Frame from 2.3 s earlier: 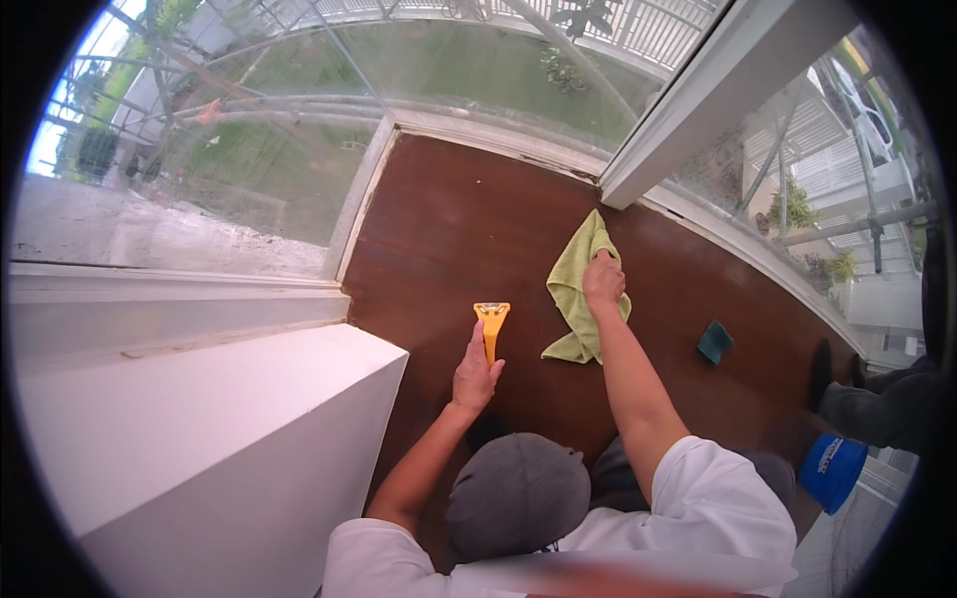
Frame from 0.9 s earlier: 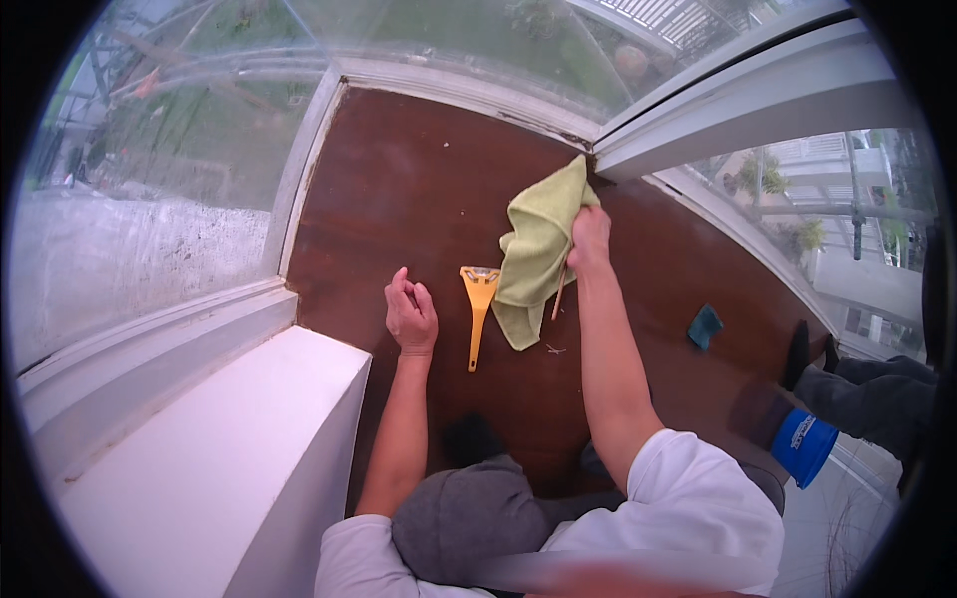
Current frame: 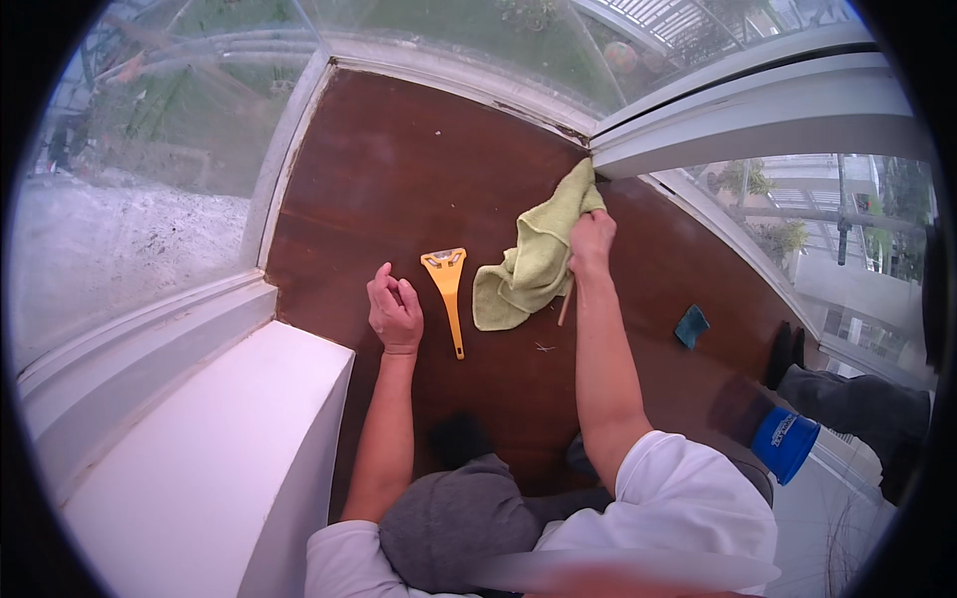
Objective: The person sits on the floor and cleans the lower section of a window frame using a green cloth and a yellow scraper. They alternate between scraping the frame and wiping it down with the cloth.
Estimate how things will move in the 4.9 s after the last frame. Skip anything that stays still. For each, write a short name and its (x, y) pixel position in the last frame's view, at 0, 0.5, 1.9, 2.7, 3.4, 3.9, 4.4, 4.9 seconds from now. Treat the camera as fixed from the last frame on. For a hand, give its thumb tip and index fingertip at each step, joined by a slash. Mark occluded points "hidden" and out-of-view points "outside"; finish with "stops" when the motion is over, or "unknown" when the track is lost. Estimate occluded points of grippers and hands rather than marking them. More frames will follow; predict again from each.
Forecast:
green cloth: (538, 254) (524, 250) (734, 160) (636, 190) (632, 181) (604, 188) (573, 229) (529, 236)
thin wooden stick: (565, 303) (559, 298) (813, 227) (698, 146) (702, 121) hidden hidden hidden
left hand: (400, 281)/(386, 263) (400, 281)/(386, 263) (406, 276)/(389, 258) (404, 278)/(386, 260) (403, 278)/(385, 259) (405, 279)/(386, 259) (517, 260)/(487, 221) (482, 239)/(468, 217)
right hand: (580, 209)/(571, 195) (566, 204)/(557, 193) (690, 184)/(690, 182) (629, 161)/(626, 160) (627, 148)/(627, 147) (615, 174)/(616, 174) (605, 248)/(605, 214) (606, 243)/(598, 229)

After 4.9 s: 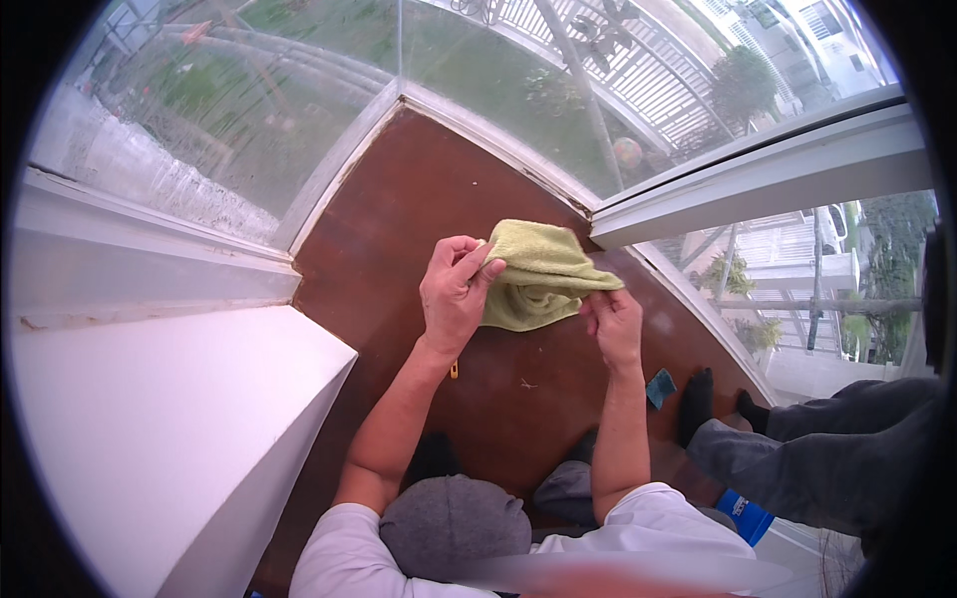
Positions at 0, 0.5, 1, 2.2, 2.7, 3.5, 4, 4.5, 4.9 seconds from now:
green cloth: (538, 274) (581, 301) (567, 321) (603, 313) (565, 283) (544, 226) (519, 196) (485, 175) (447, 155)
left hand: (507, 263)/(498, 244) (616, 426)/(632, 386) (615, 427)/(628, 392) (380, 276)/(370, 256) (387, 281)/(372, 262) (399, 283)/(383, 263) stops
right hand: (596, 292)/(590, 281) (612, 304)/(592, 291) (600, 324)/(588, 310) (601, 287)/(615, 270) (569, 259)/(585, 238) (532, 210)/(529, 173) (503, 210)/(491, 140) (478, 188)/(460, 136) (440, 165)/(426, 127)

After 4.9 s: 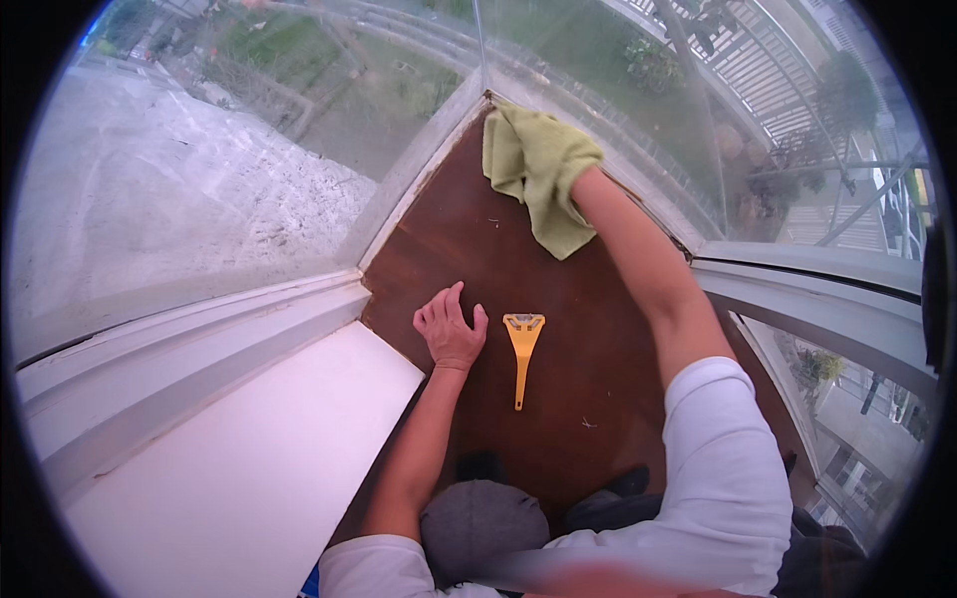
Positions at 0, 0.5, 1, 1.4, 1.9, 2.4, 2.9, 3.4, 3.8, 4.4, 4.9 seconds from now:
green cloth: (541, 167) (555, 175) (542, 170) (531, 173) (520, 164) hidden hidden hidden hidden (527, 155) (527, 148)
yellow scraper: (523, 350) (523, 350) (523, 350) (523, 350) (523, 350) (523, 350) (523, 350) (535, 381) (537, 392) stops
left hand: (477, 308)/(459, 283) (478, 307)/(458, 282) (479, 307)/(459, 282) (479, 305)/(459, 282) (479, 307)/(459, 282) (469, 286)/(456, 269) (543, 217)/(530, 188) (530, 378)/(516, 338) (470, 332)/(461, 309) stops
right hand: (532, 180)/(518, 130) (536, 177)/(518, 140) (525, 170)/(516, 139) (527, 146)/(521, 118) (508, 142)/(508, 126) unknown

